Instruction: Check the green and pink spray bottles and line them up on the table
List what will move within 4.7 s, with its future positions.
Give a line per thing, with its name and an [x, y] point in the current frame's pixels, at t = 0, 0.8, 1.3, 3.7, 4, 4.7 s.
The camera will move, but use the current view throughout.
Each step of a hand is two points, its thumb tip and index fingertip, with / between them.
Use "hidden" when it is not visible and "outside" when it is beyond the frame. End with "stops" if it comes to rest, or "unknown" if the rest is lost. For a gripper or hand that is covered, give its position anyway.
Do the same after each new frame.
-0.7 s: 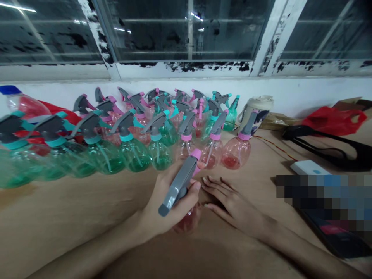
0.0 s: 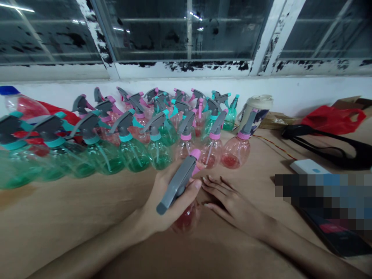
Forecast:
pink spray bottle: [184, 199] [184, 199] [184, 199] [183, 199] [206, 191] [250, 175]
right hand: [209, 207]/[200, 186] [210, 206]/[201, 185] [209, 206]/[201, 185] [209, 207]/[201, 185] [208, 215]/[201, 185] [269, 196]/[264, 174]

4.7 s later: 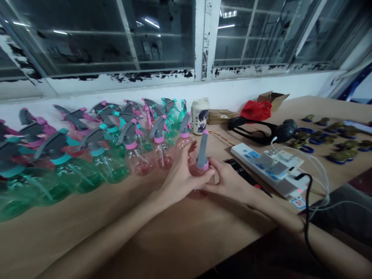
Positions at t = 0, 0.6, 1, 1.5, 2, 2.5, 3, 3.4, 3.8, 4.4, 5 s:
pink spray bottle: [201, 170] [206, 138] [205, 137] [196, 146] stops
green spray bottle: hidden hidden hidden outside outside outside outside [93, 224] [120, 209] [110, 210] [112, 208]
left hand: [211, 173]/[198, 142] [167, 194]/[167, 188] [155, 197]/[156, 193] [48, 253]/[56, 247] outside outside outside [124, 247]/[98, 215] [123, 236]/[123, 201] [130, 234]/[131, 201] [129, 229]/[129, 200]
right hand: [198, 186]/[197, 168] [202, 145]/[204, 135] [201, 146]/[203, 134] [176, 192]/[182, 173] outside outside outside [67, 211]/[77, 185] [115, 191]/[107, 184] [100, 195]/[100, 188] [108, 194]/[97, 183]

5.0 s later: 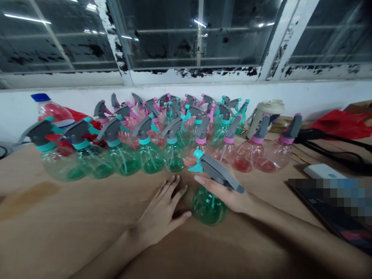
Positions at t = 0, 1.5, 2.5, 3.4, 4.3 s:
right hand: [198, 178]/[187, 165] [198, 185]/[195, 163] [198, 184]/[193, 179] [200, 187]/[192, 180] [197, 185]/[190, 174]

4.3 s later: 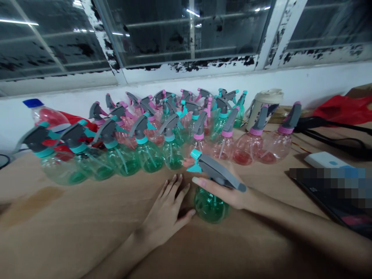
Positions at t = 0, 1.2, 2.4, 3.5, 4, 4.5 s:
green spray bottle: [212, 191] [213, 193] [57, 270] [13, 184] [18, 178] [22, 170]
green spray bottle: [56, 161] [56, 161] [56, 161] hidden [24, 199] [131, 217]
left hand: [191, 211]/[188, 185] [191, 210]/[188, 185] [91, 272]/[76, 234] [22, 191]/[16, 179] [29, 188]/[12, 174] [127, 266]/[117, 201]
right hand: [195, 182]/[188, 171] [195, 181]/[194, 177] outside/[18, 219] unknown

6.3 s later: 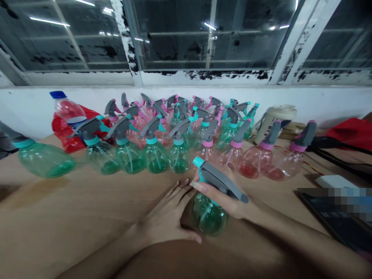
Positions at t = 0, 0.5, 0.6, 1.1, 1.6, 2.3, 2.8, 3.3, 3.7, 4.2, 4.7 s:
green spray bottle: [210, 202] [210, 202] [210, 202] [210, 201] [211, 200] [210, 197] [210, 196] [213, 197] stops
right hand: [195, 189]/[195, 187] [197, 190]/[186, 172] [197, 192]/[186, 173] [197, 194]/[186, 172] [196, 187]/[193, 184] [197, 184]/[192, 172] [197, 186]/[190, 171] [196, 184]/[197, 185] [200, 184]/[193, 171] stops

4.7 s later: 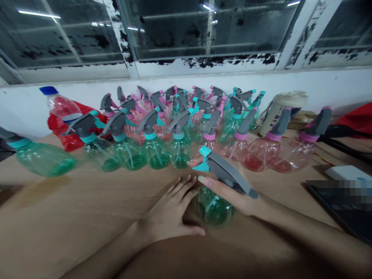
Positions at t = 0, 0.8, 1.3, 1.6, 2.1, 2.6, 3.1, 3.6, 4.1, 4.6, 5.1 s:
green spray bottle: [216, 193] [218, 195] [218, 195] [218, 195] [218, 194] [197, 206] [71, 251] [48, 175] [60, 161] stops
green spray bottle: [96, 148] [96, 148] [96, 148] [96, 148] [96, 148] [96, 148] [96, 148] [92, 156] [100, 158] [97, 198] [176, 202]
left hand: [205, 240]/[200, 186] [204, 238]/[201, 186] [204, 236]/[201, 186] [203, 236]/[201, 186] [203, 236]/[202, 185] [209, 246]/[198, 189] [99, 257]/[99, 221] [53, 180]/[49, 169] [66, 163]/[62, 156] [55, 214]/[58, 195] [181, 245]/[170, 196]
right hand: [203, 181]/[192, 167] [203, 184]/[193, 168] [203, 183]/[191, 166] [200, 183]/[196, 176] [203, 187]/[195, 167] [178, 199]/[173, 173] outside/[58, 196] [40, 149]/[63, 125] [32, 141]/[71, 143] [55, 187]/[52, 190] [164, 243]/[146, 158]

